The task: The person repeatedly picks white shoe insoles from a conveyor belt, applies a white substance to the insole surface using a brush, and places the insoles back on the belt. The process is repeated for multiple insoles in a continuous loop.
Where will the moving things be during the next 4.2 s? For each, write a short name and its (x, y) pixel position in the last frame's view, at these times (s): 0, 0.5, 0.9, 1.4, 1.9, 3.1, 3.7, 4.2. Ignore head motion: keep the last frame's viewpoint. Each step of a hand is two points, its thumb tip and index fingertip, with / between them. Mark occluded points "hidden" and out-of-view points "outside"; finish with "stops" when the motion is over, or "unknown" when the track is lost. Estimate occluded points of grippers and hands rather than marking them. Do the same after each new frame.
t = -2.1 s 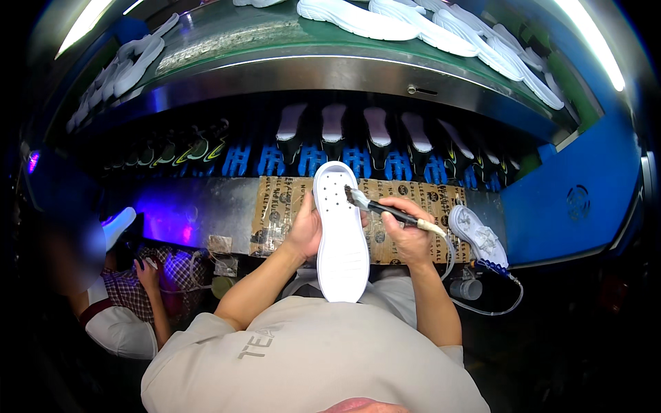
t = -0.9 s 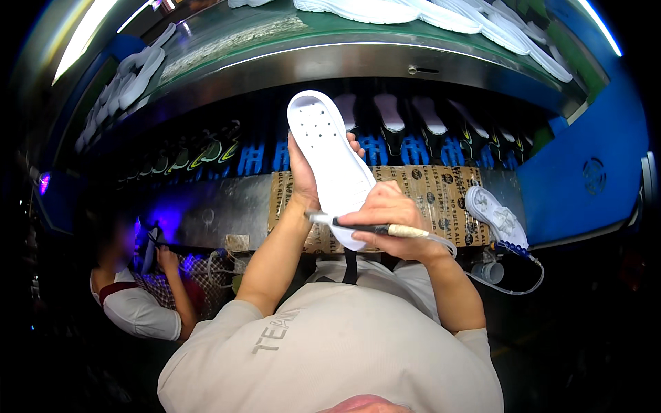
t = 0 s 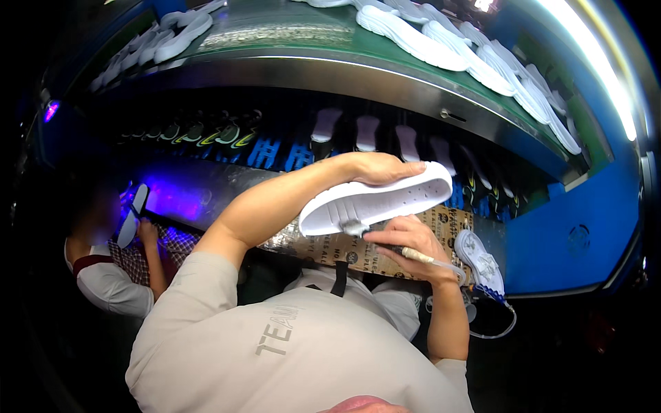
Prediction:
black-handled glue brush with hose: (388, 244) (402, 241) (422, 221) (415, 234) (420, 238) (370, 210) (369, 227) (384, 254)
white shoe sole: (376, 200) (341, 204) (326, 201) outside (305, 10) stops
white shoe sole: (183, 37) (183, 37) (183, 37) (193, 35) (204, 34) (354, 219) (353, 197) (358, 161)
left hand: (426, 166)/(407, 182) (398, 175)/(379, 186) (376, 168)/(360, 186) outside (184, 62)/(167, 60) (332, 181)/(364, 186) (327, 159)/(367, 163) (326, 112)/(377, 127)
right hand: (378, 253)/(371, 239) (393, 248)/(385, 235) (408, 233)/(404, 219) (409, 245)/(407, 226) (412, 244)/(411, 228) (361, 209)/(359, 195) (354, 232)/(350, 217) (364, 264)/(358, 248)

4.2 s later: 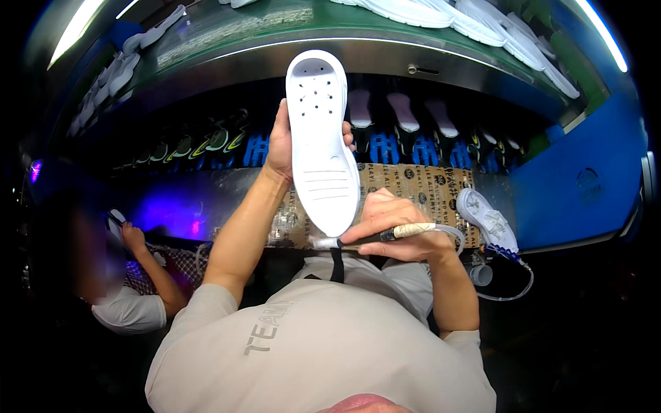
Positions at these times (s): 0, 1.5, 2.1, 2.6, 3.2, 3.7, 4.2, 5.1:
black-handled glue brush with hose: (374, 236) (431, 208) (443, 197) (426, 217) (434, 197) (402, 196) (378, 184) (376, 245)
white shoe sole: (322, 142) (337, 179) outside outside stops
white shoe sole: hidden hidden hidden (131, 65) (198, 110) (346, 220) (355, 206) (329, 153)
left hand: (283, 98)/(340, 100) (380, 142)/(364, 154) outside (123, 83)/(106, 83) (133, 144)/(149, 122) (312, 181)/(353, 180) (324, 166)/(363, 166) (295, 113)/(351, 114)
right hand: (355, 251)/(344, 236) (418, 217)/(405, 201) (436, 207)/(434, 187) (418, 223)/(412, 205) (425, 202)/(424, 189) (391, 197)/(389, 186) (365, 192)/(360, 179) (361, 255)/(352, 240)

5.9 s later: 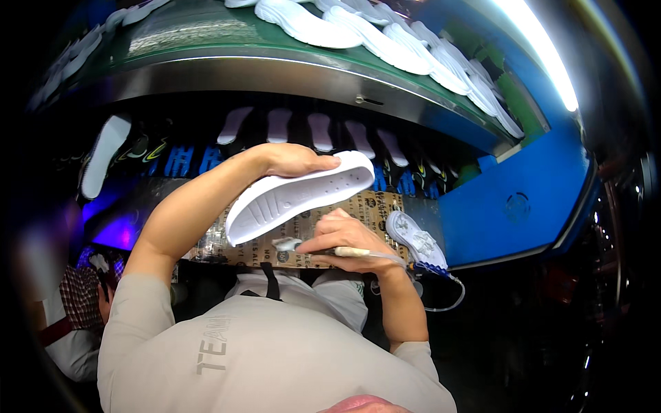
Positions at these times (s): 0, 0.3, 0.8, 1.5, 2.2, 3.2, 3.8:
black-handled glue brush with hose: (322, 250) (339, 232) (358, 219) (338, 221) (307, 220) (302, 216) (350, 214)
white shoe sole: (299, 196) (284, 202) (265, 204) (259, 22) stops
white shoe sole: hidden hidden hidden hidden hidden (158, 25) (233, 220)
left hand: (343, 163)/(325, 176) (332, 178)/(312, 186) (301, 174)/(285, 185) (206, 35)/(195, 36) (153, 28)/(150, 25) (151, 46)/(131, 47) (198, 161)/(244, 160)
right hand: (314, 253)/(302, 242) (330, 237)/(321, 227) (344, 227)/(336, 216) (334, 226)/(331, 211) (302, 222)/(304, 209) (296, 218)/(295, 204) (345, 215)/(345, 207)

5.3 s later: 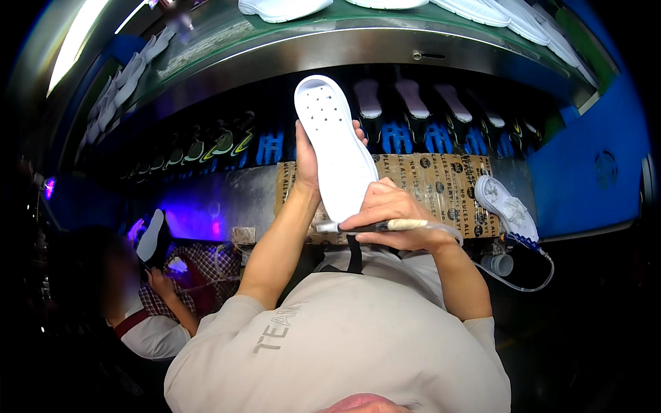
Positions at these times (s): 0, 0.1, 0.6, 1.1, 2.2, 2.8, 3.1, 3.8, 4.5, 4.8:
black-handled glue brush with hose: (370, 226) (376, 207) (391, 205) (406, 197) (424, 207) (421, 205) (440, 183) (387, 174) (368, 199) (370, 229)
white shoe sole: (337, 151) (330, 145) (365, 151) (344, 175) outside stops
white shoe sole: hidden hidden hidden hidden hidden (129, 80) (157, 77) (357, 208) (346, 179) (331, 153)
left hand: (297, 120)/(349, 111) (288, 111)/(344, 101) (374, 95)/(389, 120) (386, 136)/(373, 148) (169, 14)/(164, 22) (137, 94)/(121, 102) (118, 136)/(129, 122) (318, 168)/(362, 166) (308, 139)/(353, 131) (289, 113)/(339, 105)
right hand: (357, 240)/(345, 227) (361, 220)/(352, 203) (380, 223)/(368, 209) (395, 207)/(385, 191) (416, 217)/(408, 201) (411, 213)/(406, 196) (431, 184)/(429, 173) (378, 178)/(372, 166) (359, 207)/(348, 194) (360, 240)/(346, 230)

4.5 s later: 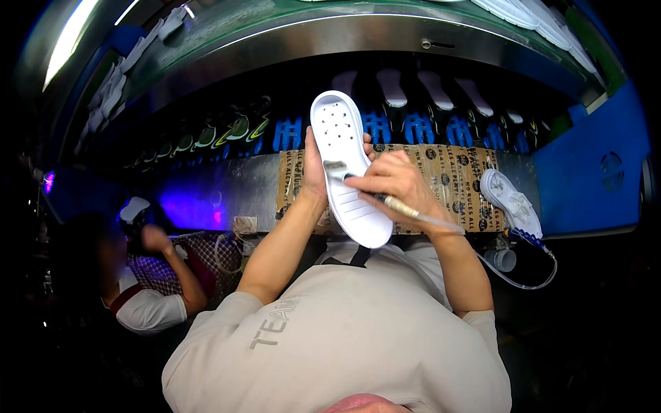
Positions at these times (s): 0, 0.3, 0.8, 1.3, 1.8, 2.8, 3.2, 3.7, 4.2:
black-handled glue brush with hose: (372, 190) (374, 220) (382, 205) (402, 186) (421, 185) (427, 176) (426, 186) stops
white shoe sole: (349, 169) (332, 143) (354, 132) (358, 155) (339, 166) outside stops
white shoe sole: hidden hidden (163, 28) (163, 28) (163, 28) (178, 18) (177, 17) (176, 29) (183, 31)
left hand: (311, 128)/(357, 120) (292, 101)/(343, 93) (350, 62)/(390, 90) (406, 99)/(394, 120) (379, 104)/(375, 127) (200, 25)/(185, 23) (180, 35)/(178, 23) (187, 32)/(174, 23) (185, 60)/(160, 65)
right hand: (362, 198)/(351, 184) (363, 232)/(349, 221) (370, 220)/(358, 205) (389, 202)/(373, 185) (407, 198)/(393, 183) (419, 186)/(412, 166) (415, 194)/(411, 175) (419, 202)/(414, 183) (418, 199)/(412, 181)

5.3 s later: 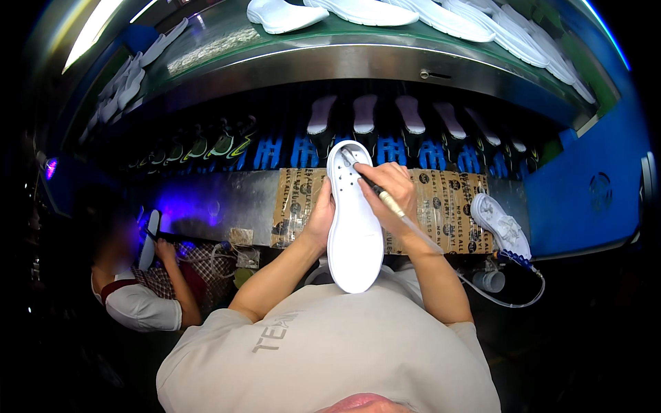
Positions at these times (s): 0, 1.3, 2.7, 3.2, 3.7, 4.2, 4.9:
black-handled glue brush with hose: (372, 185) (376, 225) (410, 202) (425, 198) (410, 221) (418, 201) (382, 179)
white shoe sole: (353, 217) (333, 136) (320, 179) (282, 50) outside outside hidden
white shoe sole: hidden hidden hidden hidden (136, 82) (164, 74) (354, 219)
left hand: (323, 176)/(361, 173) (294, 90)/(352, 89) (353, 138)/(347, 150) outside (145, 78)/(131, 79) (135, 104)/(140, 103) (320, 184)/(364, 184)
right hand: (362, 184)/(360, 168) (358, 246)/(347, 227) (399, 212)/(387, 198) (411, 207)/(403, 189) (401, 228)/(394, 213) (410, 206)/(404, 193) (371, 184)/(368, 170)

